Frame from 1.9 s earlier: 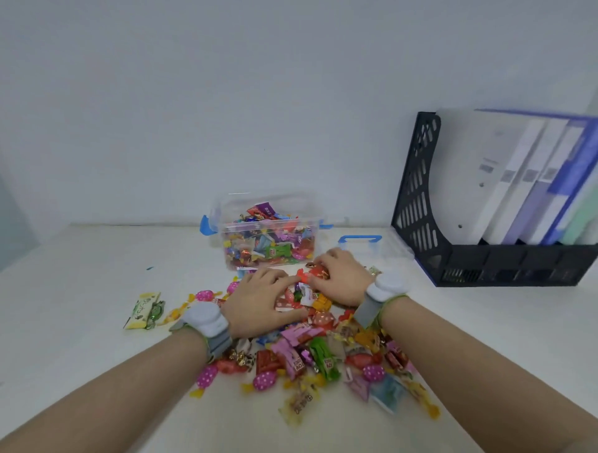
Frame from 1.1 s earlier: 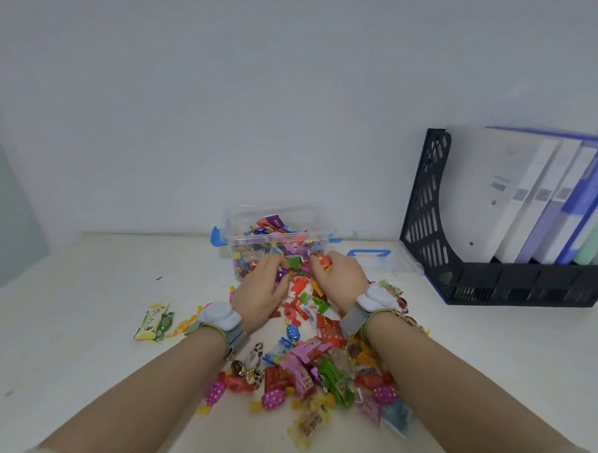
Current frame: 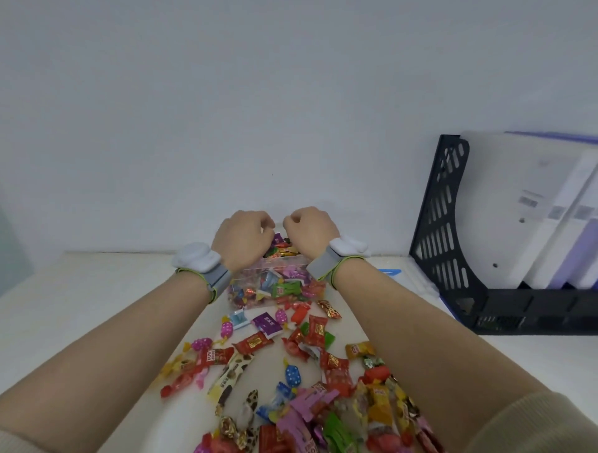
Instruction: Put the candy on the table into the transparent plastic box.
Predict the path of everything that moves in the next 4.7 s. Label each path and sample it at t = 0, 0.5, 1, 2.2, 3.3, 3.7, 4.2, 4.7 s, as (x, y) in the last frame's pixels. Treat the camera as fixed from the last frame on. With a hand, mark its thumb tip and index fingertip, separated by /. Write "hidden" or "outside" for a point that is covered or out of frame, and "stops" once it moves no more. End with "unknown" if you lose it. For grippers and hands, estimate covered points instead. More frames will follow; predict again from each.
handful of wrapped candies: (294, 353) (294, 353) (312, 348) (289, 260) (278, 252) stops
handful of wrapped candies: (341, 425) (341, 425) (341, 425) (341, 425) (341, 425) (368, 409) (362, 388) (346, 347)
left hand: (267, 225)/(272, 224) (328, 365)/(326, 320) (317, 361)/(313, 322) (279, 264)/(279, 254) (303, 298)/(305, 298) outside/(368, 399) (355, 429)/(346, 357) (329, 336)/(312, 345)
right hand: (291, 219)/(296, 239) (330, 281)/(352, 298) (315, 327)/(338, 297) (300, 257)/(307, 261) (343, 257)/(349, 274) (408, 344)/(411, 335) (369, 398)/(379, 337) (353, 337)/(366, 339)

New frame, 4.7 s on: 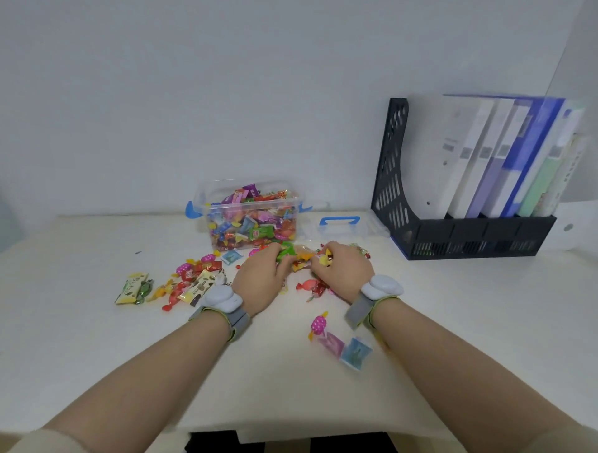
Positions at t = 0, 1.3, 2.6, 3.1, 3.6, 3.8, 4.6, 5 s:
handful of wrapped candies: (303, 257) (260, 178) (260, 178) (260, 178) hidden hidden hidden hidden
handful of wrapped candies: hidden (294, 255) (293, 248) (293, 232) (260, 151) (249, 158) (243, 193) (256, 188)
left hand: (291, 254)/(279, 263) (251, 173)/(256, 170) (291, 256)/(284, 242) (275, 232)/(272, 239) (228, 150)/(233, 160) (222, 152)/(229, 165) (240, 190)/(245, 192) (253, 178)/(260, 178)
right hand: (312, 256)/(323, 260) (285, 165)/(291, 184) (291, 252)/(306, 250) (300, 226)/(316, 239) (279, 144)/(288, 162) (263, 162)/(273, 174) (247, 191)/(249, 199) (266, 163)/(275, 185)

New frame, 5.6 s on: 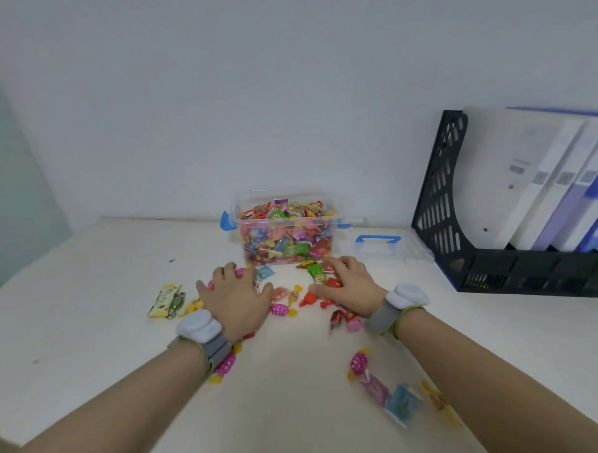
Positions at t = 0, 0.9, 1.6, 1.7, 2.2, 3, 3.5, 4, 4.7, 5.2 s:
handful of wrapped candies: (285, 285) (288, 263) (284, 175) (286, 189) (281, 206) (285, 209) (285, 209) hidden hidden hidden
handful of wrapped candies: hidden hidden (279, 317) (279, 317) (279, 317) (279, 317) (279, 317) (297, 322) (267, 314) (258, 304)
left hand: (266, 283)/(253, 275) (274, 257)/(266, 266) (269, 160)/(268, 174) (278, 179)/(276, 189) (284, 212)/(278, 204) (286, 278)/(293, 265) (442, 449)/(403, 347) (368, 350)/(356, 309) (236, 295)/(196, 281) (238, 279)/(226, 261)
right hand: (312, 286)/(323, 258) (299, 255)/(313, 266) (306, 162)/(308, 181) (305, 171)/(304, 186) (285, 202)/(288, 202) (298, 243)/(312, 264) (388, 308)/(369, 316) (379, 334)/(388, 306) (279, 287)/(298, 261) (255, 297)/(268, 267)

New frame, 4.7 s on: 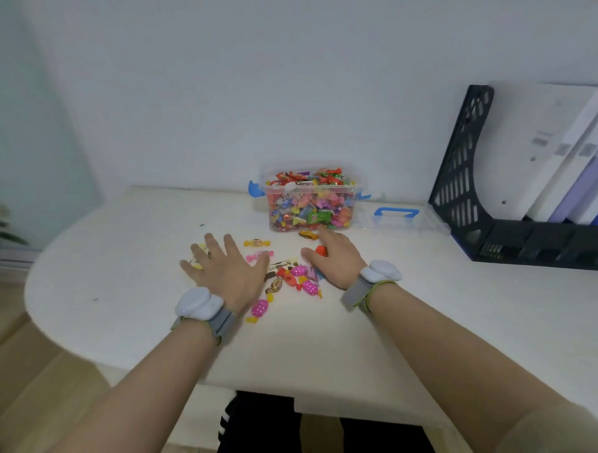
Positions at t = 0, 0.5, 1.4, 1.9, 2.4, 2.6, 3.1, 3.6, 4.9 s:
handful of wrapped candies: (290, 275) (282, 265) (282, 257) (293, 241) (300, 206) (303, 155) (306, 174) stops
left hand: (265, 253)/(227, 240) (267, 238)/(253, 225) (282, 276)/(282, 249) (283, 245)/(281, 244) (284, 206)/(291, 204) (282, 143)/(296, 141) (298, 162)/(295, 164) (296, 168)/(292, 180) (292, 167)/(291, 161)
right hand: (304, 248)/(319, 227) (283, 254)/(292, 231) (286, 247)/(291, 239) (292, 239)/(303, 242) (303, 207)/(314, 218) (310, 162)/(316, 181) (314, 162)/(320, 167) (322, 134)/(314, 147) (315, 166)/(315, 171)

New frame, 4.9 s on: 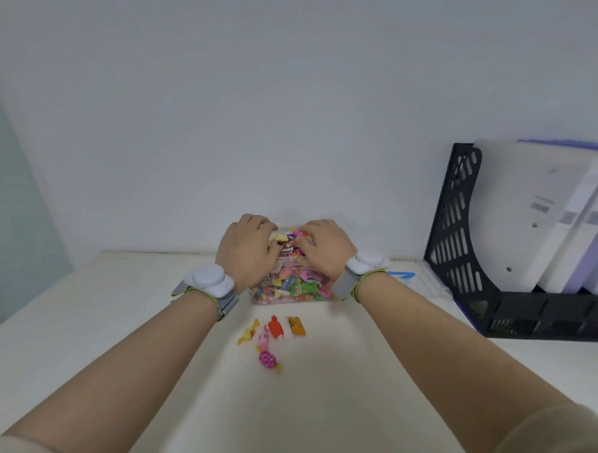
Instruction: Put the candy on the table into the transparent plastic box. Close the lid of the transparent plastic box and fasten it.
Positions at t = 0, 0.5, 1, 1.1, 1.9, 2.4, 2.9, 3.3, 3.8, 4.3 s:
clear lid with blue handle: (400, 282) (400, 282) (400, 282) (400, 282) (400, 282) (400, 282) (400, 282) (400, 282) (386, 286) (382, 252)
small bunch of wrapped candies: (271, 337) (263, 342) (266, 331) (267, 321) (261, 252) (260, 254) (260, 254) (260, 254) (260, 254) hidden
left hand: (273, 238)/(273, 230) (223, 309)/(241, 305) (216, 322)/(233, 312) (215, 321)/(232, 313) (223, 320)/(239, 318) (225, 320)/(240, 318) (216, 262)/(228, 265) (231, 247)/(235, 265) (237, 244)/(234, 260) (222, 243)/(224, 257)
right hand: (299, 235)/(300, 238) (237, 380)/(251, 319) (258, 327)/(276, 336) (260, 318)/(279, 327) (264, 249)/(266, 246) (261, 234)/(265, 235) (275, 228)/(284, 235) (305, 228)/(306, 234) (367, 283)/(368, 281) (387, 248)/(385, 252)

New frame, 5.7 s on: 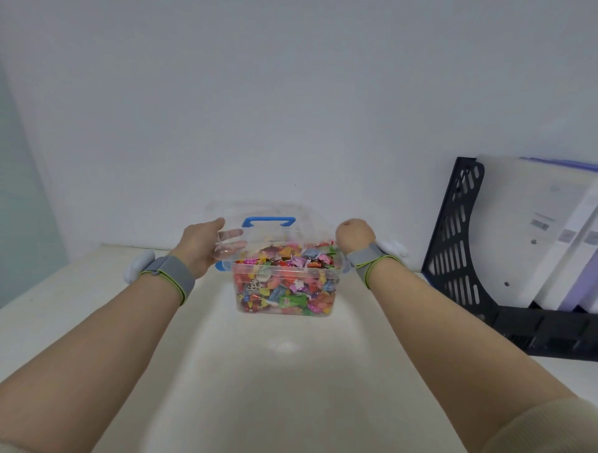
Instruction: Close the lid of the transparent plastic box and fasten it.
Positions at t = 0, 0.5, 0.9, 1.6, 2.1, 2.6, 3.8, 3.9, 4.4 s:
clear lid with blue handle: (270, 230) (281, 237) (293, 238) (291, 247) (288, 247) (286, 249) (289, 249) stops
left hand: (225, 221)/(224, 224) (230, 223)/(229, 230) (241, 228)/(233, 246) (237, 242)/(236, 253) (238, 236)/(241, 237) (241, 245)/(238, 251) stops
right hand: (347, 231)/(343, 233) (360, 235)/(355, 240) (336, 239)/(345, 248) (337, 239)/(341, 235) (333, 239)/(332, 229) (331, 243)/(341, 267) (350, 251)/(348, 254) (351, 252)/(350, 255) (343, 246)/(342, 259)

